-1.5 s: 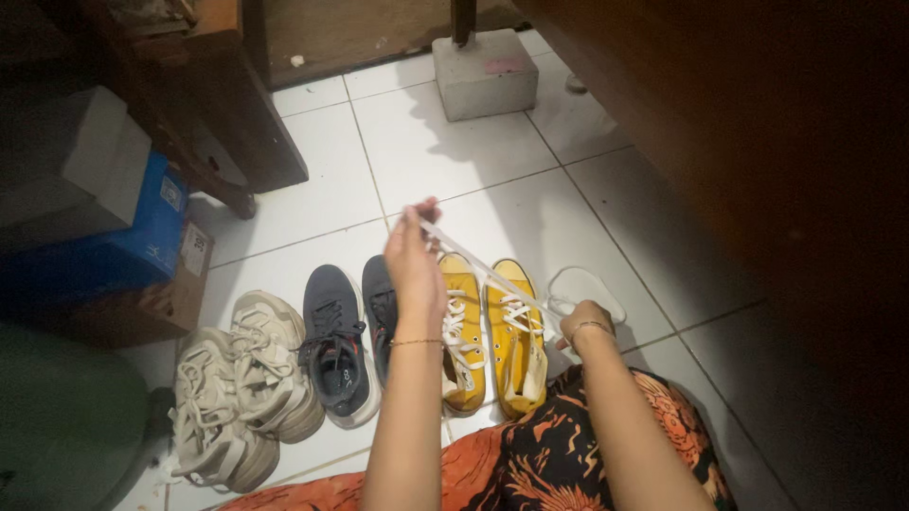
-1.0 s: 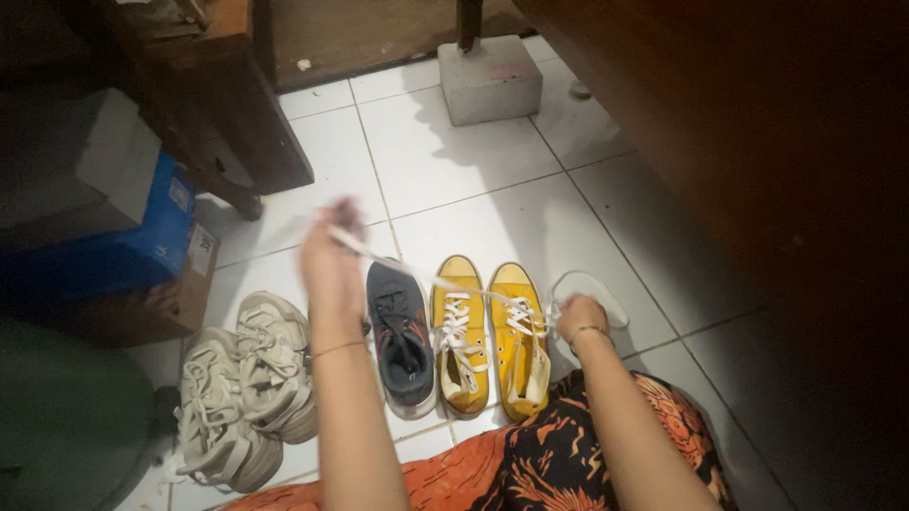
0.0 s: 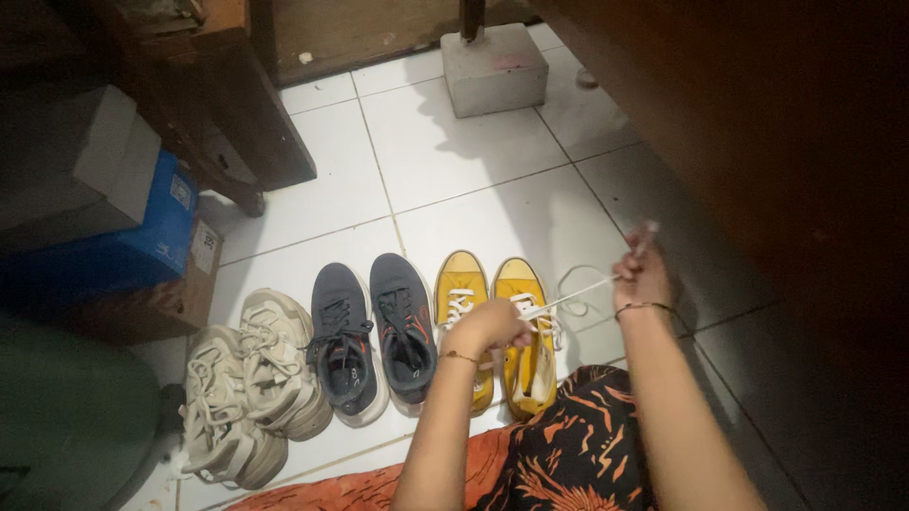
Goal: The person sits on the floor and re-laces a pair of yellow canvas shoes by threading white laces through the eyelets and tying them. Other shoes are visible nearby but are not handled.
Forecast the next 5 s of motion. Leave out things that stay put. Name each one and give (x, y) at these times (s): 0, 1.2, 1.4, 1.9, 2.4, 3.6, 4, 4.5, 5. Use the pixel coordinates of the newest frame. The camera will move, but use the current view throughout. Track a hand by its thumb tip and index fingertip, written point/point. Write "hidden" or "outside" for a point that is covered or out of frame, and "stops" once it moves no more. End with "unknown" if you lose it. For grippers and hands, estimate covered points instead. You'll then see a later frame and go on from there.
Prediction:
white shoelace: (557, 301) (530, 304) (524, 307) (521, 305) (519, 305) (518, 309) (517, 308) (513, 311) (481, 309)
left hand: (531, 329)/(526, 340) (499, 332)/(503, 326) (497, 329)/(502, 323) (500, 289)/(502, 294) (505, 291)/(504, 290) (503, 335)/(498, 325) (502, 330)/(501, 332) (485, 317)/(480, 321) (400, 235)/(401, 239)
right hand: (655, 230)/(639, 235) (529, 294)/(533, 290) (528, 300)/(531, 295) (520, 298)/(520, 290) (518, 295)/(514, 294) (518, 320)/(525, 311) (514, 321)/(519, 316) (515, 317)/(521, 313) (513, 324)/(518, 316)

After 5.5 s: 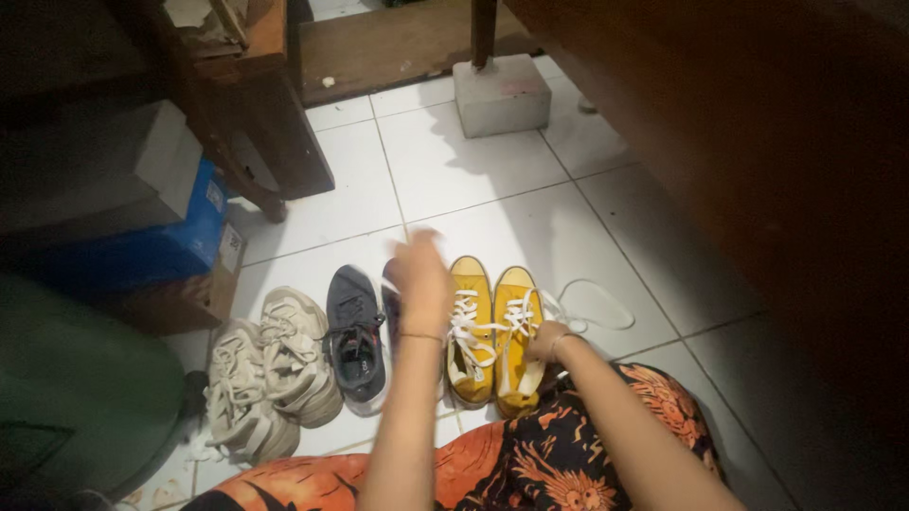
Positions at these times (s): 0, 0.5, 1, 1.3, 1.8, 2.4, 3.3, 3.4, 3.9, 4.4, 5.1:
white shoelace: (504, 321) (494, 318) (512, 318) (518, 315) (517, 310) (515, 312) (520, 324) (520, 324) (535, 310) (550, 315) (541, 290)
left hand: (429, 259)/(432, 240) (396, 267)/(394, 270) (477, 288)/(474, 287) (500, 318)/(499, 321) (508, 322)/(504, 323) (504, 324)/(494, 333) (485, 326)/(479, 324) (490, 330)/(480, 327) (539, 318)/(535, 300) (544, 311)/(542, 309) (534, 290)/(532, 296)
right hand: (525, 357)/(538, 348) (543, 340)/(553, 335) (531, 351)/(551, 343) (534, 335)/(552, 332) (525, 323)/(523, 319) (518, 329)/(523, 328) (548, 346)/(566, 340) (548, 347)/(566, 342) (556, 298)/(559, 308) (573, 316)/(577, 317) (548, 282)/(547, 284)

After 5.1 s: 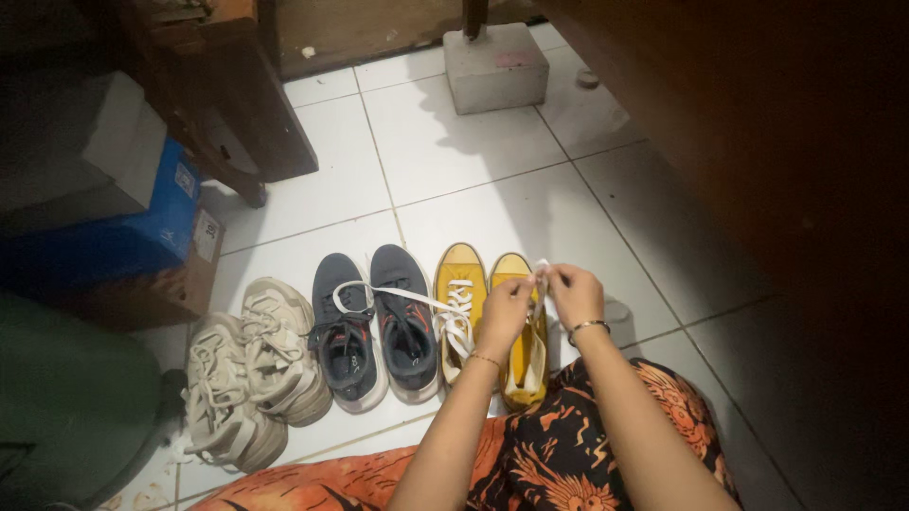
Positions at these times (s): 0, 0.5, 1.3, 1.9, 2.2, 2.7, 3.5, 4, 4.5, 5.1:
white shoelace: (538, 281) (529, 280) (532, 271) (538, 250) (538, 271) (528, 272) (518, 294) (525, 290) (521, 294) (516, 308)
left hand: (531, 282)/(529, 288) (523, 266)/(519, 263) (488, 247)/(484, 242) (511, 256)/(507, 256) (474, 260)/(474, 269) (530, 262)/(523, 250) (512, 274)/(510, 286) (522, 275)/(518, 286) (516, 274)/(514, 289) (494, 333)/(499, 327)
right hand: (546, 272)/(545, 274) (539, 267)/(543, 259) (589, 248)/(588, 238) (585, 247)/(579, 233) (651, 237)/(642, 229) (549, 258)/(538, 238) (518, 273)/(512, 279) (540, 268)/(536, 262) (528, 279)/(522, 288) (528, 319)/(534, 321)

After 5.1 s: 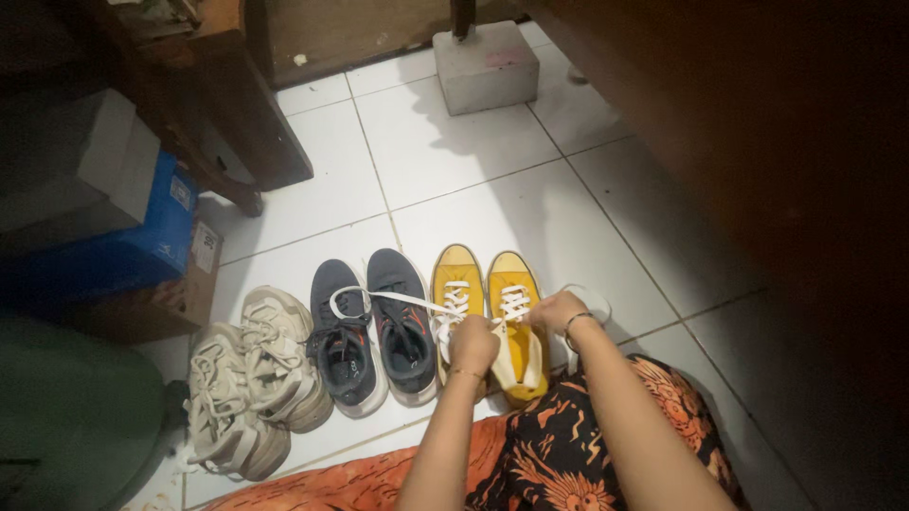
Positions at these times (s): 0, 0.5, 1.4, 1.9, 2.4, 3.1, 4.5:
white shoelace: (513, 308) (511, 307) (513, 305) (484, 308) (463, 329) (434, 318) (499, 296)
left hand: (491, 334)/(496, 328) (493, 336)/(493, 324) (502, 321)/(496, 328) (373, 231)/(379, 235) outside (498, 331)/(490, 322) (492, 275)/(492, 289)
right hand: (525, 319)/(531, 321) (511, 325)/(518, 325) (509, 327)/(530, 326) (519, 332)/(529, 327) (519, 331)/(533, 327) (517, 328)/(528, 328) (494, 299)/(495, 287)

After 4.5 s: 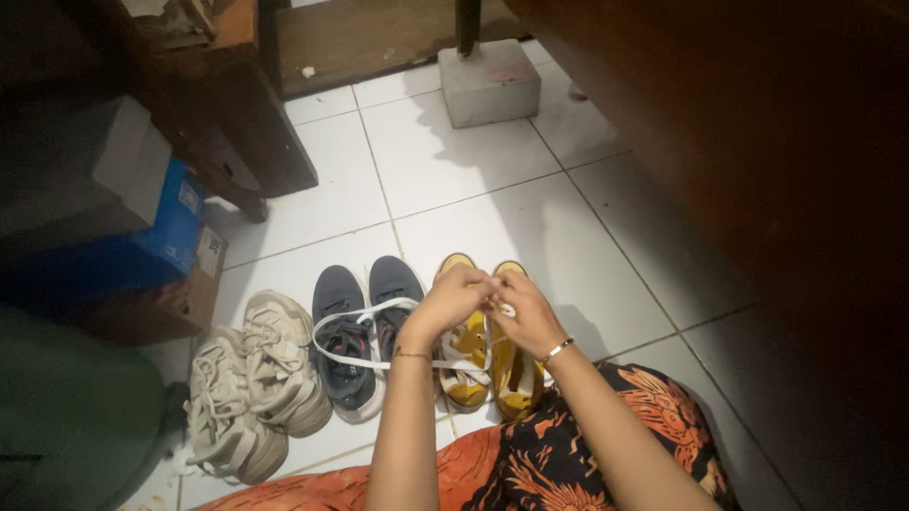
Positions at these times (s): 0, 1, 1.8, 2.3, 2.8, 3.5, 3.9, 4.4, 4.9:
yellow canvas shoe: (516, 348) (516, 348) (516, 348) (508, 336) (503, 321) (517, 298) stops
white shoelace: (497, 302) (507, 285) (489, 280) (484, 291) (488, 285) (497, 266) stops
left hand: (490, 281)/(490, 295) (406, 241)/(413, 249) (241, 203)/(265, 206) (464, 197)/(464, 187) (494, 241)/(496, 243) (510, 279)/(510, 272) (512, 282)/(514, 278) (510, 283)/(512, 290) (514, 289)/(512, 293)
right hand: (492, 306)/(493, 294) (564, 272)/(551, 275) (526, 287)/(530, 291) (515, 360)/(524, 347) (511, 362)/(509, 343) (539, 312)/(540, 309) stops

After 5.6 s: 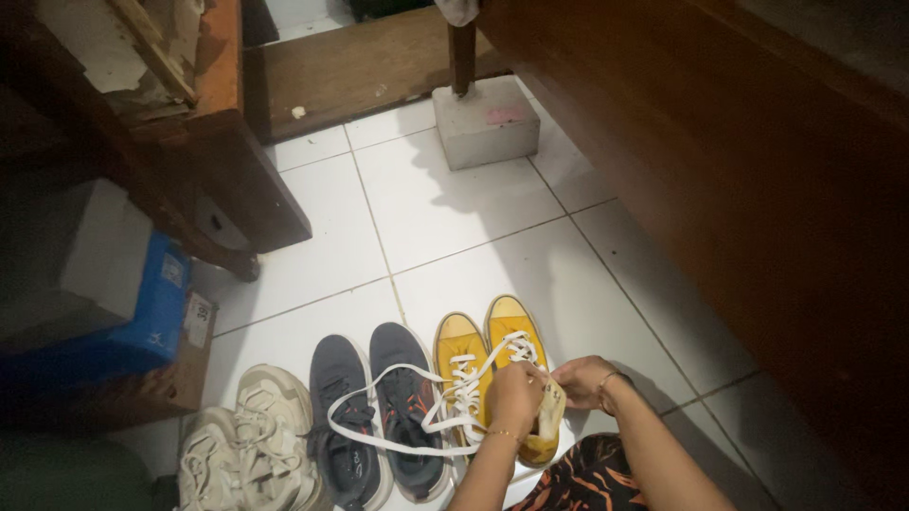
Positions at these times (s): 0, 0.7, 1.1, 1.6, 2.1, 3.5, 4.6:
white shoelace: (511, 349) (514, 352) (524, 353) (547, 369) (521, 356) (531, 364) (529, 364)
left hand: (539, 376)/(541, 378) (532, 378)/(538, 372) (531, 376)/(538, 373) (533, 382)/(538, 377) (554, 387)/(539, 392) (542, 403)/(529, 399) (514, 377)/(521, 364)
right hand: (552, 376)/(550, 378) (548, 381)/(539, 371) (591, 348)/(592, 335) (596, 351)/(597, 339) (549, 378)/(547, 373) (607, 339)/(606, 336) (548, 385)/(545, 374)

